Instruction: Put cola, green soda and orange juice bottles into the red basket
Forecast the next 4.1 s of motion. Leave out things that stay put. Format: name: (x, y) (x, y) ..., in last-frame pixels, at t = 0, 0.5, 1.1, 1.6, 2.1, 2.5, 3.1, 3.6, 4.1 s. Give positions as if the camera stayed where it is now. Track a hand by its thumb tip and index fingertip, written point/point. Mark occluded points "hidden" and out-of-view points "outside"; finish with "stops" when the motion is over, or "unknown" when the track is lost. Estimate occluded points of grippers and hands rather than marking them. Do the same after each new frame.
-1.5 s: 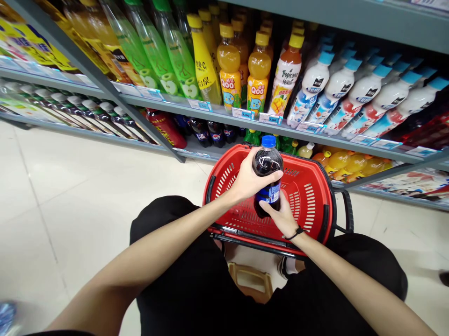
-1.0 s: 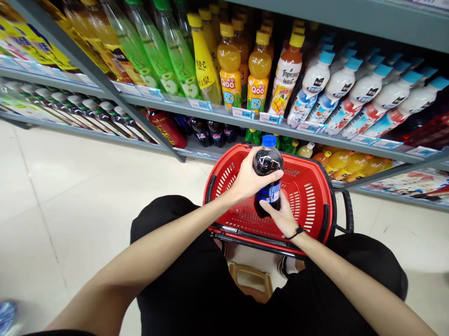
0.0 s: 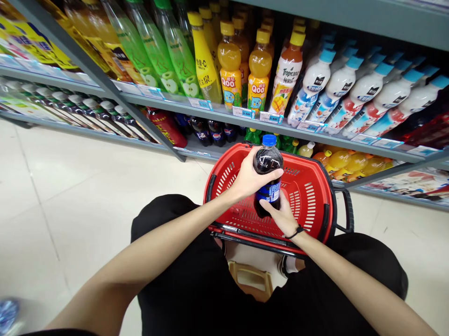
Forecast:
Pepsi cola bottle with blue cap: (268, 178) (267, 176) (273, 185) (270, 185) (259, 183) (259, 180) (264, 188) (255, 182) (257, 183)
left hand: (286, 174)/(270, 154) (275, 156)/(265, 149) (265, 145)/(268, 144) (264, 143)/(267, 146) (257, 137)/(263, 142) (255, 135)/(260, 138) (250, 130)/(260, 139) (246, 128)/(254, 137) (257, 144)/(267, 149)
right hand: (260, 199)/(266, 189) (264, 198)/(264, 188) (291, 185)/(259, 198) (286, 187)/(252, 209) (263, 201)/(258, 198) (257, 207)/(263, 191) (283, 198)/(246, 222) (268, 209)/(256, 198) (257, 220)/(262, 197)

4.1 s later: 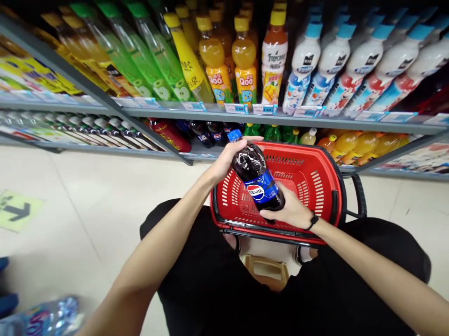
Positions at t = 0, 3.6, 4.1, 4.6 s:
Pepsi cola bottle with blue cap: hidden (214, 129) (209, 138) (155, 160)
left hand: (247, 138)/(261, 141) (224, 132)/(210, 122) (214, 132)/(209, 134) (141, 154)/(143, 154)
right hand: (258, 214)/(263, 191) (290, 208)/(292, 207) (280, 213)/(283, 212) unknown

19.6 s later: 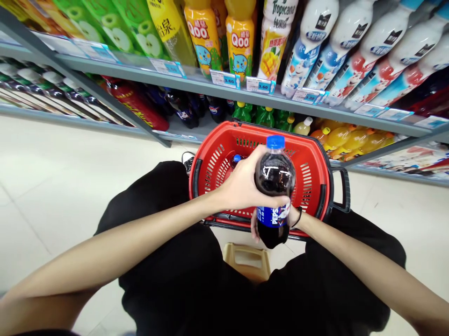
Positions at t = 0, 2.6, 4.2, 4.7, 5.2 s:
Pepsi cola bottle with blue cap: (274, 191) (267, 171) stops
Pepsi cola bottle with blue cap: (182, 108) hidden hidden hidden (173, 111)
left hand: (288, 204)/(280, 157) (271, 176)/(272, 161) (188, 112)/(193, 118) (180, 98)/(173, 91) (185, 104)/(179, 100)
right hand: (266, 191)/(256, 215) (312, 205)/(306, 205) (282, 201)/(283, 207) (283, 204)/(281, 204) (282, 204)/(283, 208)

